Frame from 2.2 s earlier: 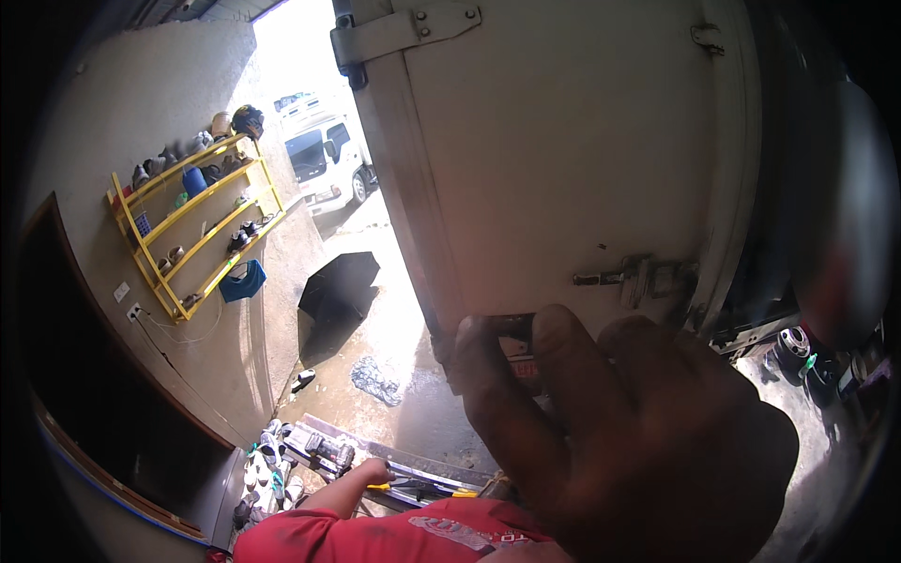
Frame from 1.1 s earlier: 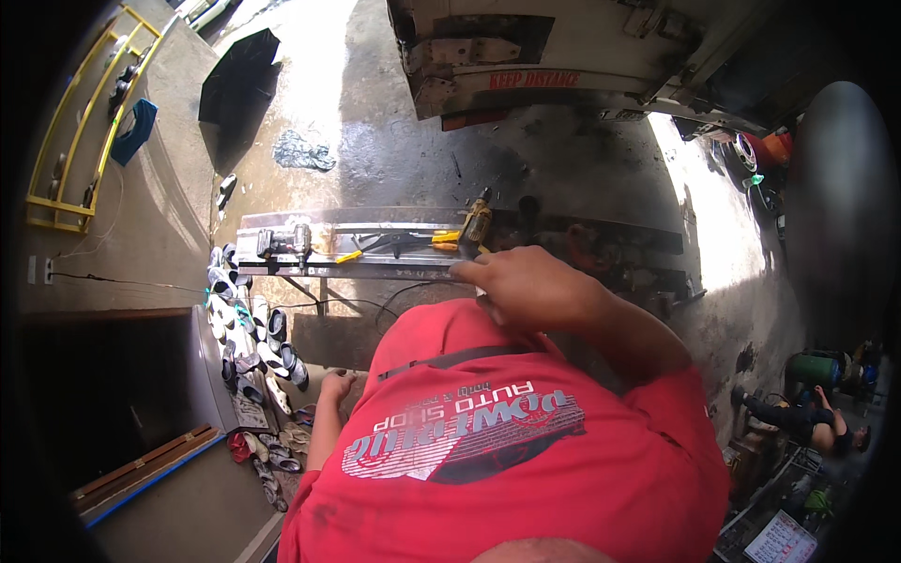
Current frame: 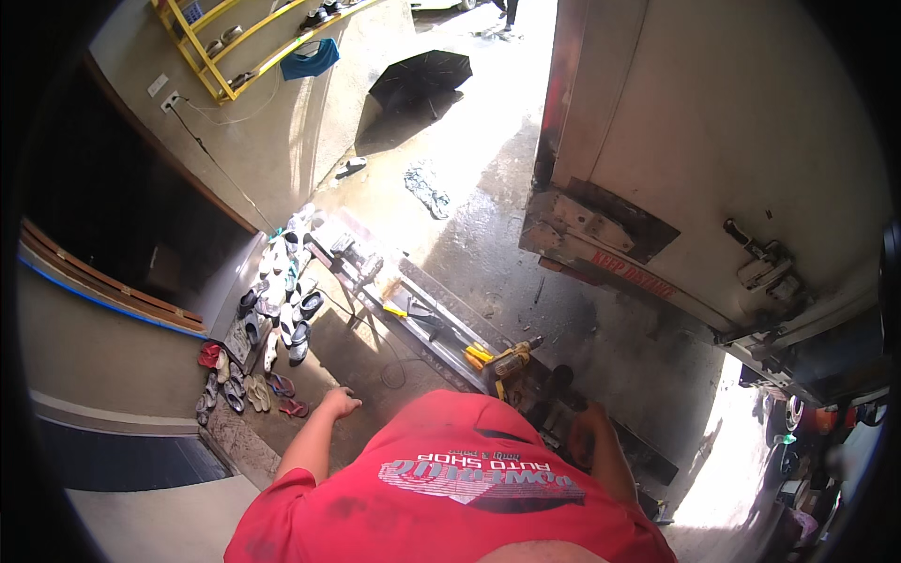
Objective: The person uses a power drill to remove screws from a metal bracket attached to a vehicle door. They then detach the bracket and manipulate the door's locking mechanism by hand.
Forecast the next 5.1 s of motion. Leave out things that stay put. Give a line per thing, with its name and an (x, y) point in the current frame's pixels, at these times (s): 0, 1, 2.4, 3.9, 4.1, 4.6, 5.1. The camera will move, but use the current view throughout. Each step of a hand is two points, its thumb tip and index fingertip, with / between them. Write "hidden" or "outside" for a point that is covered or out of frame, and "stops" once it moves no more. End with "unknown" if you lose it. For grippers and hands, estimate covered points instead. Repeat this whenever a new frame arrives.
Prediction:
metal door lock lever: (763, 265) (763, 265) (765, 256) (792, 312) (790, 346) (817, 368) (823, 380)
left hand: (361, 404)/(350, 393) (353, 380)/(348, 374) (726, 254)/(740, 239) (759, 296)/(778, 253) (655, 240)/(659, 210) (443, 316)/(443, 296) (385, 342)/(384, 325)
right hand: (572, 417)/(581, 404) (747, 277)/(734, 268) (765, 257)/(783, 260) (796, 297)/(798, 287) (785, 330)/(803, 318) (824, 419)/(819, 403) (830, 420)/(835, 409)

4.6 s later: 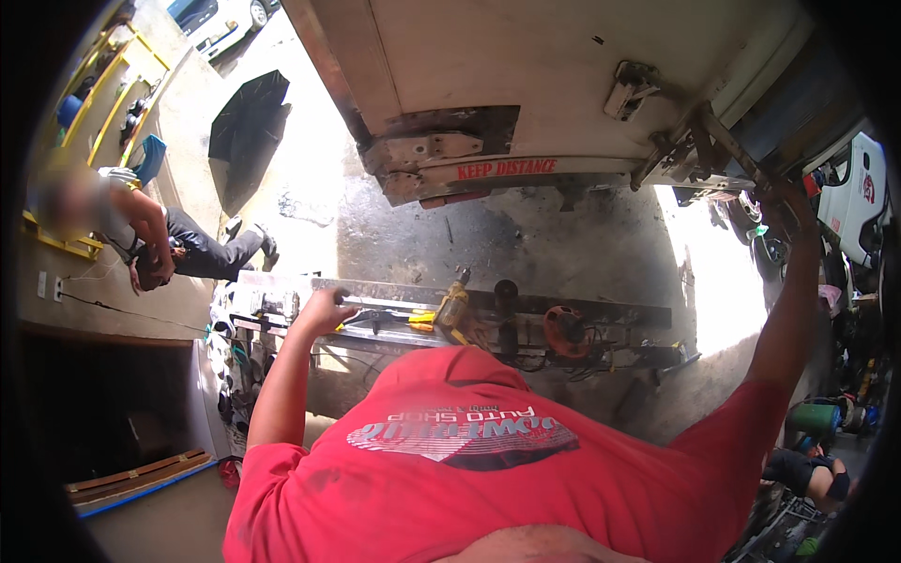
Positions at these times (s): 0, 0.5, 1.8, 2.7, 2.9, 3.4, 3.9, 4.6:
white truck cargo door: (535, 77) (535, 77) (535, 77) (535, 77) (531, 96) (537, 175) (519, 337) (660, 434)
metal door lock lever: (732, 148) (749, 156) hidden (737, 219) (742, 242) (738, 301) (703, 408) outside
left hand: (354, 311)/(344, 295) (329, 365)/(320, 352) (336, 370)/(325, 358) (334, 380)/(328, 372) (340, 345)/(333, 332) (340, 384)/(334, 369) (317, 418)/(313, 404) (385, 432)/(382, 411)
right hand: (771, 189)/(756, 178) (780, 188)/(779, 176) (776, 181)/(780, 183) (755, 281)/(768, 263) (756, 307)/(769, 286) (732, 360)/(737, 351) (686, 436)/(688, 430) (547, 556)/(542, 541)

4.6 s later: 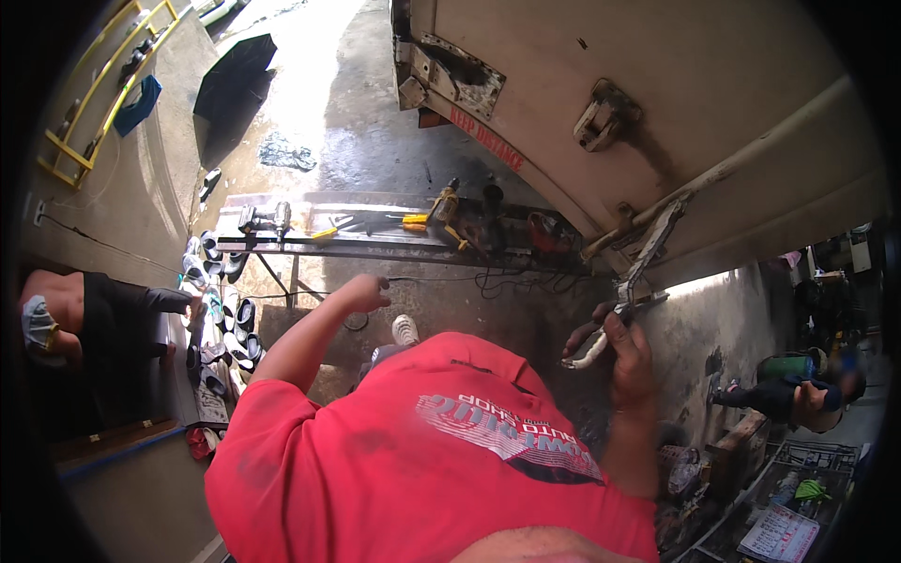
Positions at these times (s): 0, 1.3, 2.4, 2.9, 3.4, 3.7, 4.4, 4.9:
white truck cargo door: (662, 120) (651, 207) (354, 305) (128, 239) (168, 131) (175, 105) (202, 106) (192, 98)
metal door lock lever: (641, 267) (375, 391) (166, 328) hidden hidden hidden hidden hidden
left hand: (389, 304)/(385, 287) (368, 391)/(390, 342) (279, 460)/(282, 376) (247, 418)/(230, 391) (137, 356)/(128, 341) (84, 347)/(95, 316) (76, 280)/(88, 260) (78, 252)/(88, 241)
right hand: (615, 312)/(601, 313) (713, 367)/(733, 344) (287, 473)/(313, 421) (263, 455)/(261, 393) (389, 375)/(411, 328) (445, 341)/(466, 308) (432, 337)/(449, 315) (442, 343)/(462, 325)

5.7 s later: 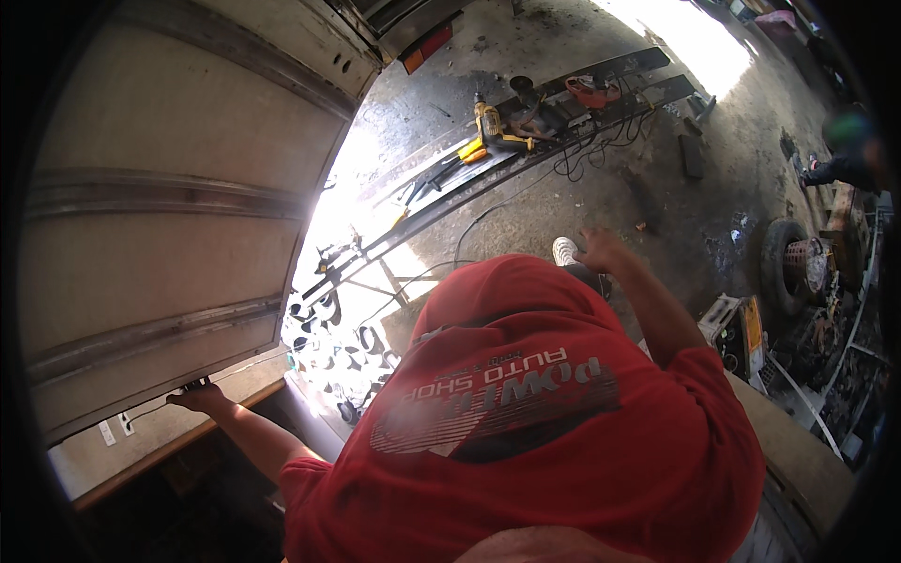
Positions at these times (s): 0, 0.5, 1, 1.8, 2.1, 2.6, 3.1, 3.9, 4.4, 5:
white truck cargo door: (176, 204) (173, 198) (170, 192) (176, 183) (177, 176) (189, 184) (193, 199) (214, 255) (226, 286) (230, 278)
left hand: (167, 401)/(174, 376) (157, 383)/(168, 361) (149, 371)/(162, 348) (143, 360)/(159, 339) (143, 358)/(157, 338) (148, 355)/(152, 349) (173, 406)/(178, 398) (266, 505)/(267, 497) (292, 525)/(293, 509) (282, 516)/(283, 503)
right hand: (575, 256)/(584, 229) (585, 266)/(594, 239) (597, 272)/(611, 251) (601, 279)/(618, 258) (602, 280)/(618, 261) (599, 276)/(613, 259) (601, 213)/(608, 200) outside outside outside

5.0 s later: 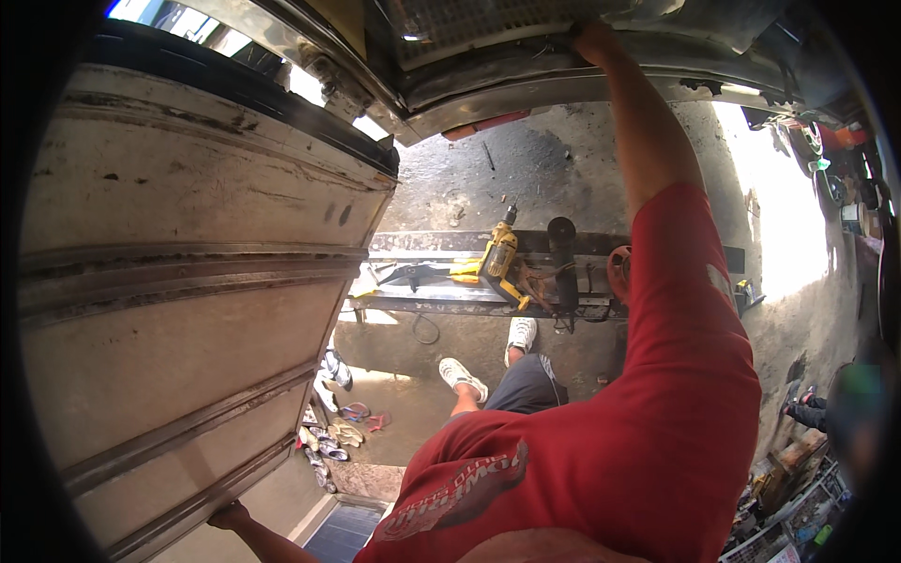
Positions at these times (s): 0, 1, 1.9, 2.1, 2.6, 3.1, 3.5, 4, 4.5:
white truck cargo door: (197, 296) (196, 311) (188, 360) (190, 351) (211, 298) (193, 297) (193, 305) (203, 305) (193, 376)
left hand: (201, 509)/(201, 494) (201, 509)/(201, 492) (194, 499)/(193, 480) (188, 496)/(187, 475) (163, 493)/(159, 475) (170, 498)/(169, 484) (175, 507)/(173, 492) (171, 509)/(169, 490) (176, 518)/(175, 504)
right hand: (577, 35)/(575, 31) (642, 256)/(636, 252) (587, 356)/(585, 354) (579, 363)/(578, 359) (574, 317)/(576, 310) (586, 283)/(594, 272) (593, 279)/(601, 270) (594, 284)/(611, 272) (598, 276)/(609, 267)

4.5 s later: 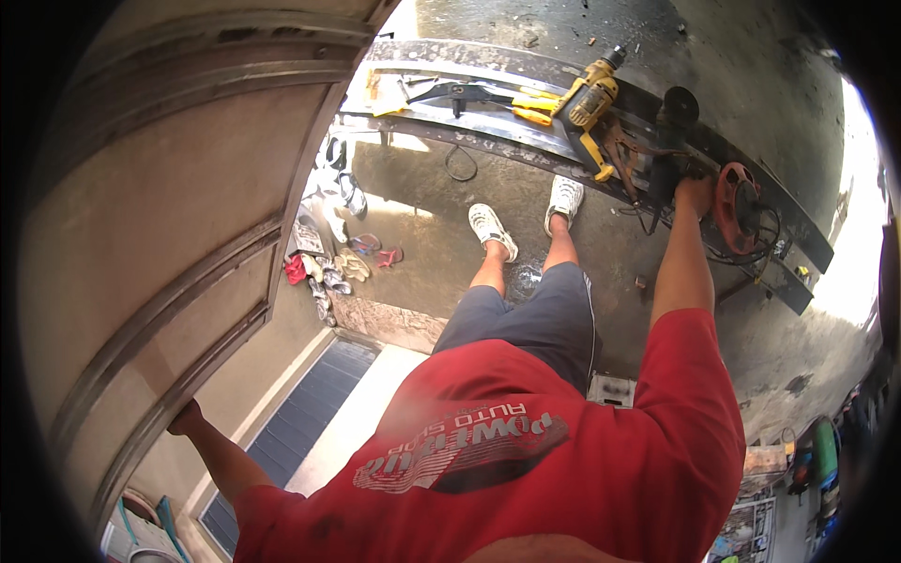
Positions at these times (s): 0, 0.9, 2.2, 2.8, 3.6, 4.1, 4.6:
white truck cargo door: (169, 232) (195, 199) (194, 201) (148, 346) (194, 485) outside outside
handful of steel bolts: hidden (443, 128) (407, 98) (415, 331) (440, 479) (271, 504) (260, 497)
left hand: (154, 411)/(154, 391) (153, 405)/(151, 386) (155, 411)/(152, 392) (162, 408)/(153, 378) (203, 436)/(190, 399) (246, 490)/(242, 472) (246, 477)/(250, 474)
right hand: (692, 178)/(706, 175) (434, 136)/(427, 132) (395, 88)/(395, 93) (420, 330)/(411, 323) (433, 479)/(431, 470) (276, 509)/(266, 498) (258, 495)/(255, 495)

